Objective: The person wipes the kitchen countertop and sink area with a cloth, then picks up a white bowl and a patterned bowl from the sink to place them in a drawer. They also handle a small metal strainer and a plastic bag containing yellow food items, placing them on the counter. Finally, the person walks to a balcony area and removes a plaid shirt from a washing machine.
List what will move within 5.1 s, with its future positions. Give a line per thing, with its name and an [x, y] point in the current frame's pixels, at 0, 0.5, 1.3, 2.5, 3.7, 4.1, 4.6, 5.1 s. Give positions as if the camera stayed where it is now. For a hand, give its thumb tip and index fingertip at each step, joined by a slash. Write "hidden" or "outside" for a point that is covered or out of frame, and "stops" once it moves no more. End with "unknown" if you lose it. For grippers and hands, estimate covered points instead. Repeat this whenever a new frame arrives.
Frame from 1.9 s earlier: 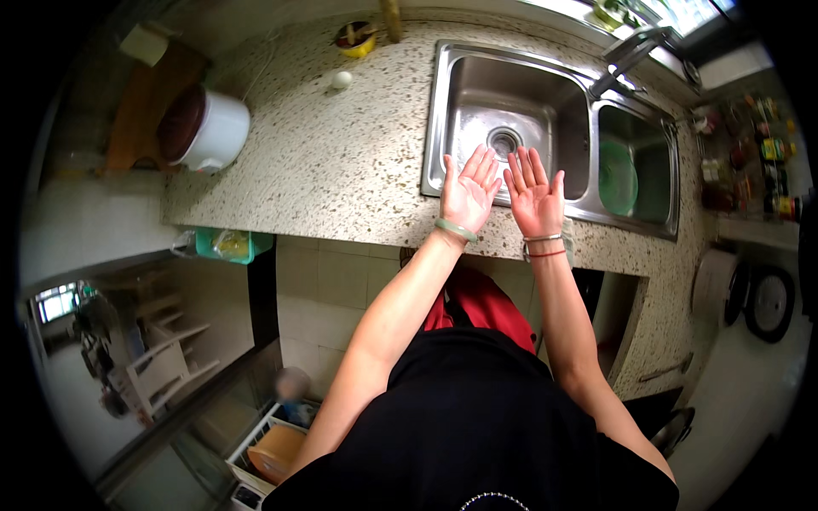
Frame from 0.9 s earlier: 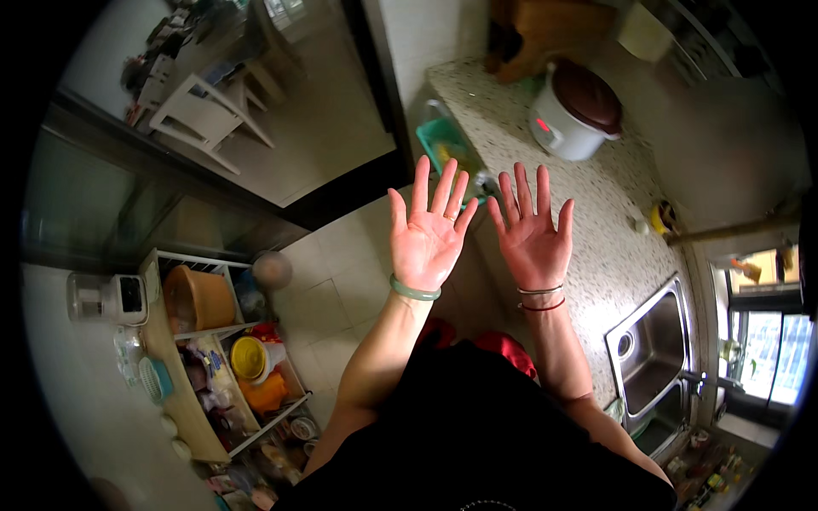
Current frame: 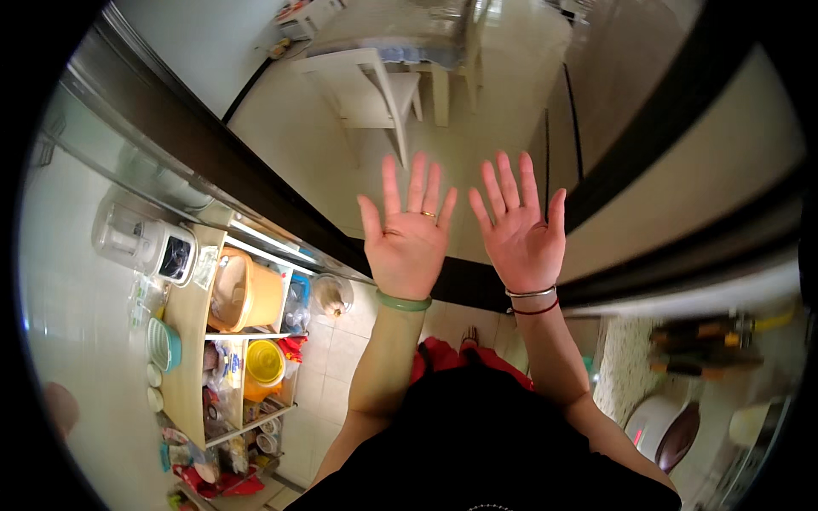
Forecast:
left hand: [357, 197]/[388, 156] [281, 78]/[289, 56] [209, 67]/[202, 63] [148, 112]/[146, 118] unknown
right hand: [567, 190]/[521, 154] [427, 27]/[387, 23] [263, 21]/[238, 32] [151, 96]/[146, 118] outside outside outside unknown

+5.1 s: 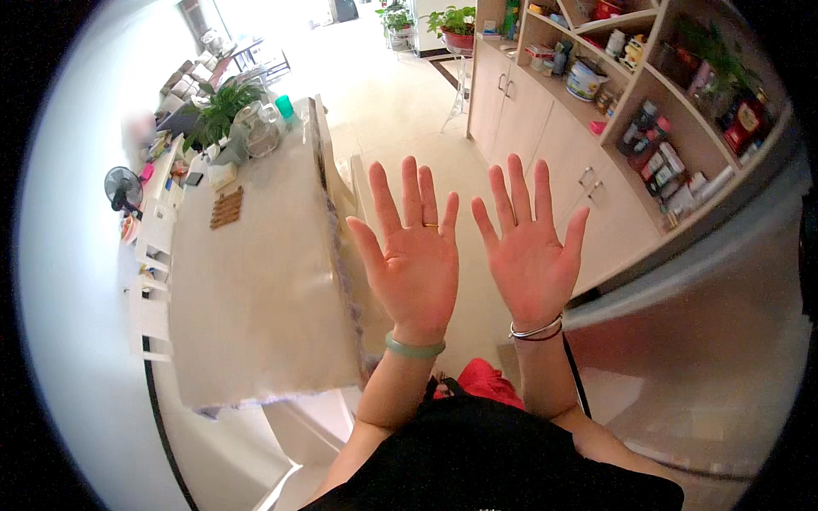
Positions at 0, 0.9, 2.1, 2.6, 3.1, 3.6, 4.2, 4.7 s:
left hand: [346, 223]/[374, 166] [350, 27]/[355, 18] unknown

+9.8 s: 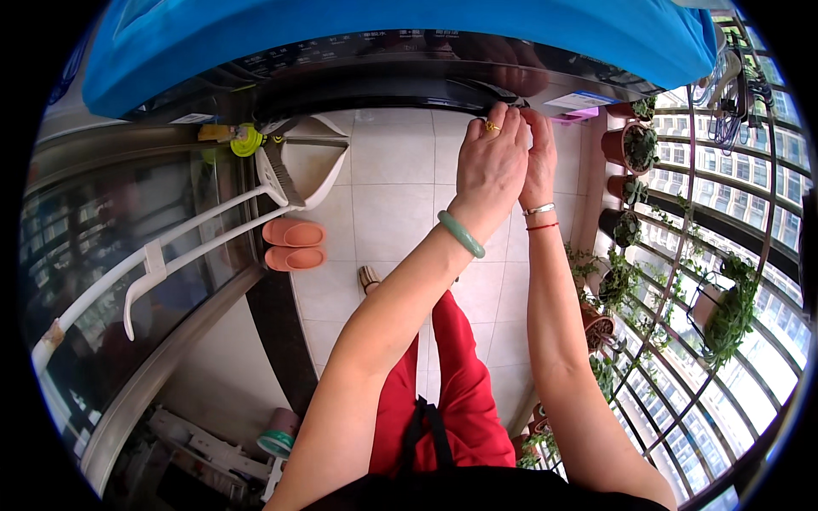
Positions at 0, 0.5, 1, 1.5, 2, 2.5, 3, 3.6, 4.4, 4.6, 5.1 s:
round washing machine door: [390, 98] [345, 207] [279, 243] [251, 236] stops
red plaid shirt: hidden hidden hidden hidden hidden [393, 112] [388, 121] [394, 141] [394, 127] [406, 154] [418, 282]
left hand: [510, 151]/[516, 128] [430, 321]/[434, 297] [334, 317]/[318, 295] [335, 147]/[349, 128] [337, 95]/[344, 88] [371, 115]/[358, 95] [363, 106]/[364, 100] [372, 141]/[372, 126] [390, 177]/[386, 176] [395, 202]/[404, 186] [307, 249]/[362, 223]
right hand: [506, 135]/[516, 118] [411, 308]/[418, 292] [353, 299]/[344, 289] [390, 124]/[375, 116] [367, 63]/[361, 60] [432, 97]/[436, 90] [398, 140]/[389, 125] [408, 56]/[389, 55] [417, 95]/[408, 77] [448, 130]/[425, 115] [458, 326]/[464, 267]

